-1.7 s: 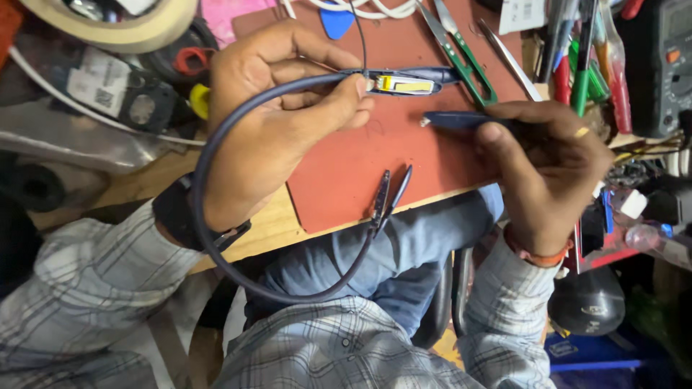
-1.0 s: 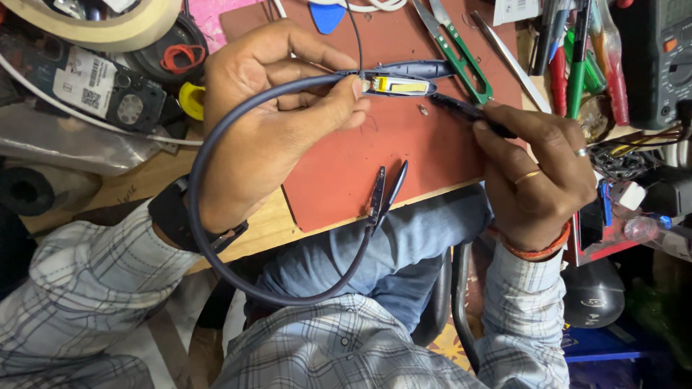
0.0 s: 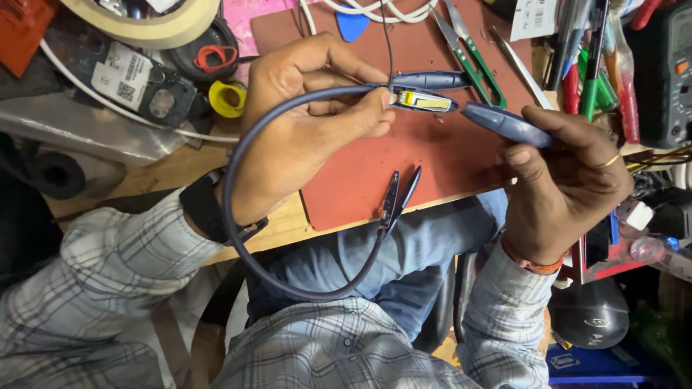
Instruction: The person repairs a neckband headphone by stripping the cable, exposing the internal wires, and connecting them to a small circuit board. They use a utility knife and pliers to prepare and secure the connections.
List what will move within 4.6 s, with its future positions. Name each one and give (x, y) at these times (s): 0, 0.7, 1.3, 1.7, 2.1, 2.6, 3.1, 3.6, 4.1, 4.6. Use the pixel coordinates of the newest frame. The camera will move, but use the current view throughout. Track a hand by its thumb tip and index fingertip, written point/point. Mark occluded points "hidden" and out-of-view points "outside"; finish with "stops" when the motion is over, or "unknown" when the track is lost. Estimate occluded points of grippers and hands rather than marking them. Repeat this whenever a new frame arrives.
navy neckband headphone: (228, 216) (191, 193) (196, 205) (203, 207) (203, 206) (208, 200) (201, 213) (203, 215) stops
navy plastic control casing cover: (506, 124) (440, 130) (430, 129) stops
navy plastic battery casing cover: (430, 80) (430, 80) (456, 92) (433, 86) (417, 81) (413, 75) (417, 82) (429, 114) (416, 111) (413, 110)
left hand: (382, 96)/(378, 85) (347, 65)/(337, 50) (353, 66)/(344, 49) (362, 75)/(362, 62) (360, 73)/(379, 49) (345, 48)/(382, 41) (373, 82)/(395, 53) (390, 125)/(398, 93) stops
right hand: (515, 145)/(545, 122) (452, 154)/(472, 114) (478, 95)/(481, 80) (444, 101)/(474, 60) (420, 96)/(451, 61) (423, 89)/(449, 57) (427, 91)/(450, 78) (472, 107)/(495, 72) (432, 88)/(456, 89) (424, 88)/(448, 87)

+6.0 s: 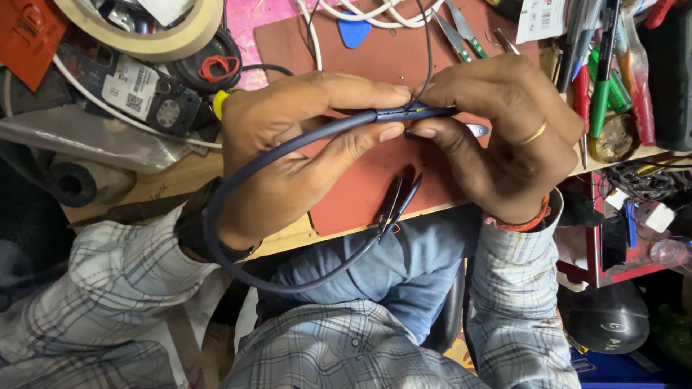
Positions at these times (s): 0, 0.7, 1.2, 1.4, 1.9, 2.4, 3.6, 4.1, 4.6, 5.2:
navy neckband headphone: (212, 221) (210, 224) (202, 255) (241, 269) (397, 251) (381, 263) (203, 99) (139, 96) (155, 65) (135, 56)
navy plastic battery casing cover: (416, 115) (419, 122) (410, 89) (410, 93) (420, 110) (429, 84) (449, 152) (432, 187) (444, 164) (415, 123)
left hand: (390, 123)/(391, 90) (388, 126)/(382, 99) (372, 99)/(386, 46) (382, 105)/(389, 63) (384, 113)/(401, 110) (372, 128)/(358, 53) (376, 179)/(375, 147) (358, 175)/(362, 143) (393, 158)/(412, 124) (337, 120)/(342, 88)
right hand: (410, 116)/(444, 87) (432, 131)/(469, 93) (458, 86)/(435, 89) (466, 81)/(434, 93) (450, 87)/(418, 98) (485, 71)/(449, 84) (377, 269)/(389, 255) (602, 171)/(590, 153) (509, 115)/(510, 112) (395, 256)/(358, 239)

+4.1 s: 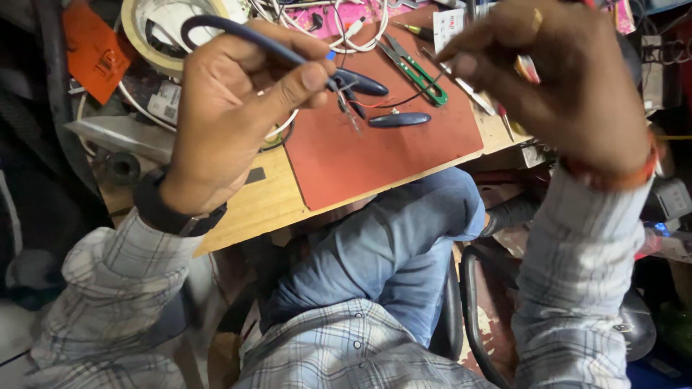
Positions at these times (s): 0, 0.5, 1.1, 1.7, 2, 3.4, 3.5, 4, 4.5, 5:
navy neckband headphone: (200, 23) (206, 14) (193, 17) (192, 38) (189, 49) (207, 59) (207, 47) (237, 97) (246, 98) (250, 90)
navy plastic control casing cover: (399, 120) (399, 120) (399, 120) (399, 120) (399, 120) (464, 84) (463, 93) (463, 86) (457, 59) (405, 68)
navy plastic battery casing cover: (362, 83) (368, 71) (354, 62) (345, 48) (343, 51) (347, 60) (347, 59) (377, 75) (386, 69) (383, 76)
left hand: (316, 74)/(318, 60) (338, 71)/(345, 48) (305, 61)/(307, 43) (308, 79)/(312, 56) (308, 91)/(313, 68) (328, 100)/(325, 80) (327, 95)/(328, 73) (371, 87)/(360, 74) (365, 75)/(349, 73) (363, 91)/(362, 84)
right hand: (467, 73)/(457, 63) (426, 73)/(425, 68) (364, 186)/(333, 168) (359, 132)/(371, 95) (375, 130)/(371, 108) (472, 88)/(470, 81) (468, 96)/(470, 91) (460, 101)/(493, 80) (449, 85)/(438, 89) (395, 105)/(394, 89)

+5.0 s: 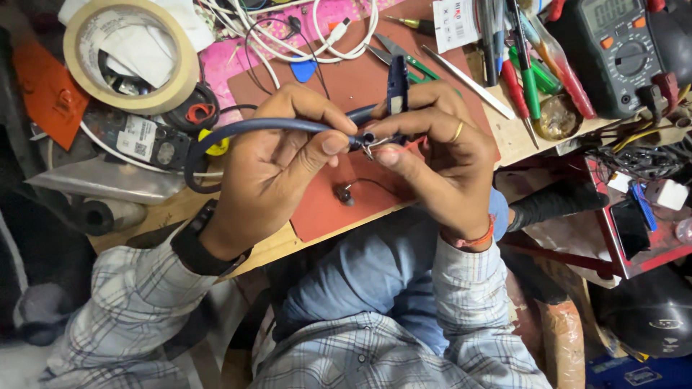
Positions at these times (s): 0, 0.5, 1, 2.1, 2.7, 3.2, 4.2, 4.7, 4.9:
navy neckband headphone: (197, 153) (292, 156) (345, 162) (226, 180) (229, 201) (230, 248) (216, 185) (192, 184) (200, 189)
navy plastic control casing cover: (397, 92) (349, 106) (354, 111) (428, 92) (443, 111) (400, 88) (385, 8) (347, 79) (349, 75)
navy plastic battery casing cover: (365, 113) hidden hidden (371, 116) (367, 128) (357, 132) (340, 141) (324, 136) (338, 120)
left hand: (339, 138)/(339, 126) (352, 146)/(359, 114) (376, 141)/(385, 112) (351, 151)/(357, 100) (361, 161)/(351, 146) (397, 255)/(384, 181) (330, 140)/(324, 117) (314, 127)/(305, 107) (326, 146)/(320, 127)
right hand: (383, 148)/(382, 125) (365, 159)/(363, 151) (372, 176)/(369, 164) (390, 134)/(402, 125) (385, 170)/(404, 129) (365, 163)/(380, 131) (366, 81)/(359, 59) (356, 88)/(344, 58) (359, 83)/(349, 61)

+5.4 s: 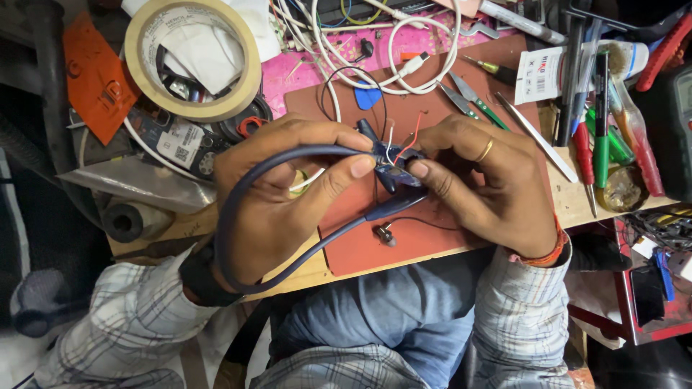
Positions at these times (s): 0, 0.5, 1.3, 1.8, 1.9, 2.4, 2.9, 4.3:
navy neckband headphone: (224, 227) (236, 231) (232, 235) (221, 230) (221, 230) (235, 233) (246, 246) (241, 246)
navy plastic control casing cover: (411, 160) (413, 162) (407, 162) (407, 167) (408, 168) (409, 170) (420, 174) (417, 155)
left hand: (363, 166)/(358, 142) (365, 166)/(361, 148) (361, 163)/(351, 148) (358, 172)/(350, 157) (358, 169)/(350, 154) (362, 167)/(357, 147) (371, 171)/(377, 150) (364, 161)/(360, 159)
right hand: (418, 167)/(422, 150) (415, 170)/(428, 158) (414, 172)/(419, 160) (419, 175)/(416, 157) (418, 175)/(414, 159) (421, 180)/(418, 162) (433, 179)/(426, 164) (489, 131)/(516, 116)

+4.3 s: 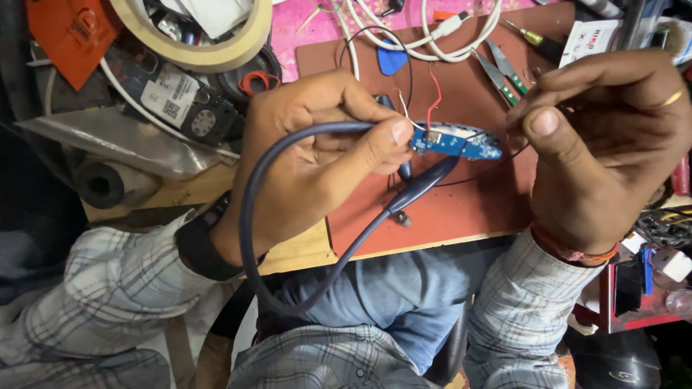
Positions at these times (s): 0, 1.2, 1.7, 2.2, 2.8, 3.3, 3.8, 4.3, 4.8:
navy neckband headphone: (247, 221) (249, 248) (243, 245) (256, 249) (259, 252) (260, 251) (256, 246) (244, 214) (253, 229)
navy plastic control casing cover: (460, 130) (487, 117) (493, 136) (487, 121) (495, 128) (489, 115) (488, 122) (506, 163) (439, 149)
navy plastic battery casing cover: (422, 184) (426, 189) (421, 193) (421, 191) (422, 193) (436, 186) (416, 192) (415, 197) hidden
left hand: (397, 132)/(390, 130) (398, 135)/(389, 109) (389, 149)/(387, 127) (402, 147)/(395, 125) (407, 153)/(395, 132) (404, 144)/(390, 126) (405, 146)/(388, 128) (404, 155)/(395, 140) (390, 120)/(378, 105)
right hand: (537, 109)/(568, 94) (547, 159)/(588, 134) (485, 183)/(494, 164) (456, 177)/(463, 147) (454, 167)/(472, 142) (489, 136)/(508, 129) (442, 181)/(451, 162) (448, 154)/(442, 146) (412, 183)/(382, 202)

